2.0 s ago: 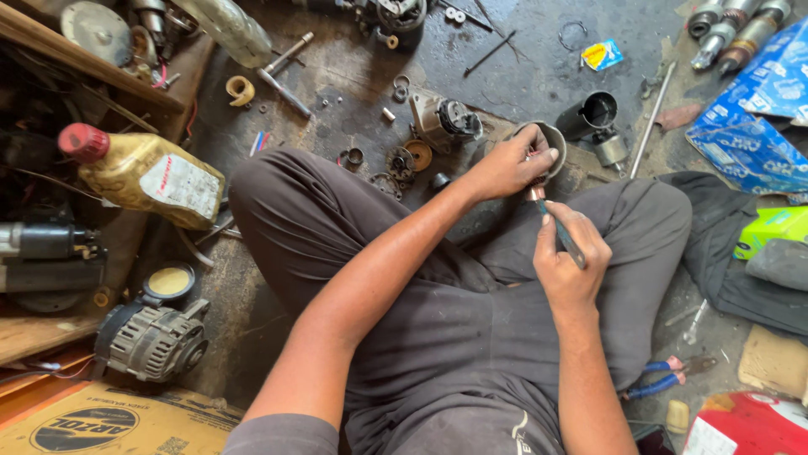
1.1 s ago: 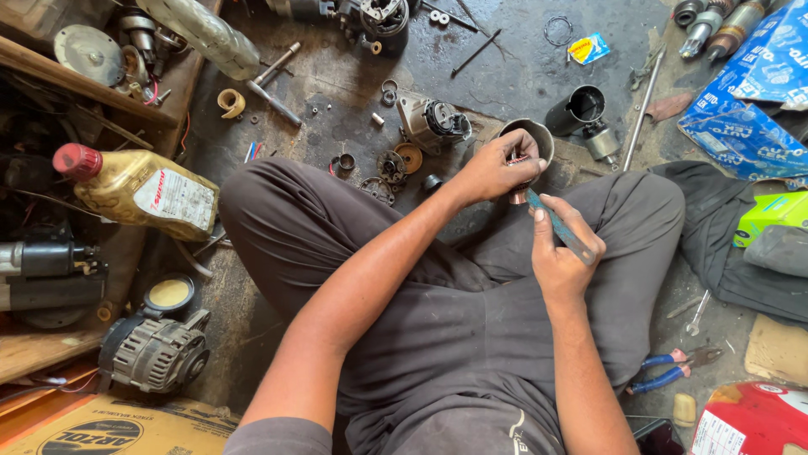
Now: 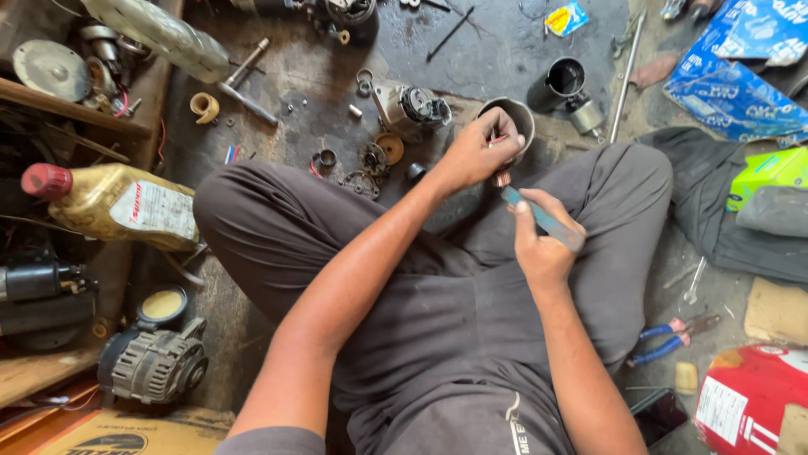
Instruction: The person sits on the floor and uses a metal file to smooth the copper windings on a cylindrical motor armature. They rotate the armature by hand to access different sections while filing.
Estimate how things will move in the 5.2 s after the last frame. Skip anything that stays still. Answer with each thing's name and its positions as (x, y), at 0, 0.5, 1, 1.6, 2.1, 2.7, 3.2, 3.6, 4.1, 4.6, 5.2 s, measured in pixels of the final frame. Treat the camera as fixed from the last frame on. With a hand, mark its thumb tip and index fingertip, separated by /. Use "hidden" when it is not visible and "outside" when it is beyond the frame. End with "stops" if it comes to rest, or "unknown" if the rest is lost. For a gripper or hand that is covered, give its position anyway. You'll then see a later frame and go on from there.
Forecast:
flat blue-grey metal file: (542, 219) (526, 222) (523, 225) (519, 229) (542, 218) (521, 220) (521, 223) (536, 226) (527, 223) (526, 216) (527, 215)
right hand: (527, 206)/(529, 197) (511, 203)/(520, 191) (505, 198)/(514, 194) (502, 198)/(507, 195) (518, 196)/(528, 192) (506, 196)/(514, 191) (504, 195)/(513, 192) (515, 205)/(525, 201) (510, 199)/(516, 196) stops

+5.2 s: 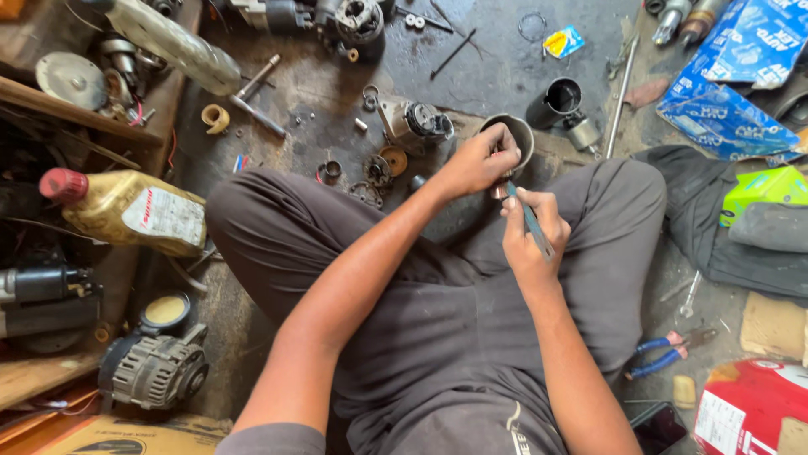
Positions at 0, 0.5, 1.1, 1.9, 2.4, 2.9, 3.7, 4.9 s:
flat blue-grey metal file: (532, 222) (533, 239) (531, 234) (535, 236) (559, 228) (547, 230) (537, 225) (540, 230)
right hand: (514, 209)/(522, 206) (515, 206)/(523, 200) (513, 204)/(523, 201) (517, 200)/(527, 197) (534, 208)/(545, 205) (525, 205)/(536, 201) (518, 208)/(527, 203) (519, 208)/(528, 204)

